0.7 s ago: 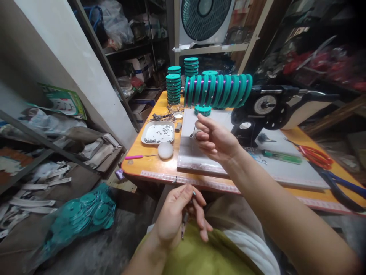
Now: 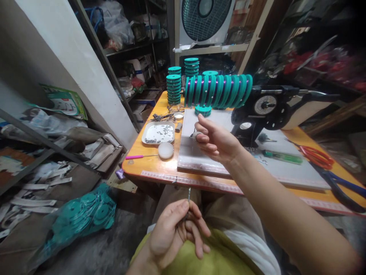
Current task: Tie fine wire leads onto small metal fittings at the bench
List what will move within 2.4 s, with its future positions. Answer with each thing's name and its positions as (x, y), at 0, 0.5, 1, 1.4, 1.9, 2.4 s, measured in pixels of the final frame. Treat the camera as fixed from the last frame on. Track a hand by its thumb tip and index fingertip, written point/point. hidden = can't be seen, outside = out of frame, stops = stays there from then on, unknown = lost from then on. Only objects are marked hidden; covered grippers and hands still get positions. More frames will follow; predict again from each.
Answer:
small dark metal fitting with fine wire lead: (188, 208) (182, 206) (183, 213) (185, 214) (184, 216) (186, 221)
left hand: (187, 200)/(197, 218) (179, 205)/(197, 208) (183, 217)/(200, 220) (183, 221)/(200, 222) (183, 219)/(201, 223) (183, 219)/(204, 236)
right hand: (195, 111)/(206, 131) (184, 178)/(179, 183) (186, 189)/(184, 195) (188, 187)/(188, 192) (186, 200)/(185, 202) (186, 214)/(185, 216)

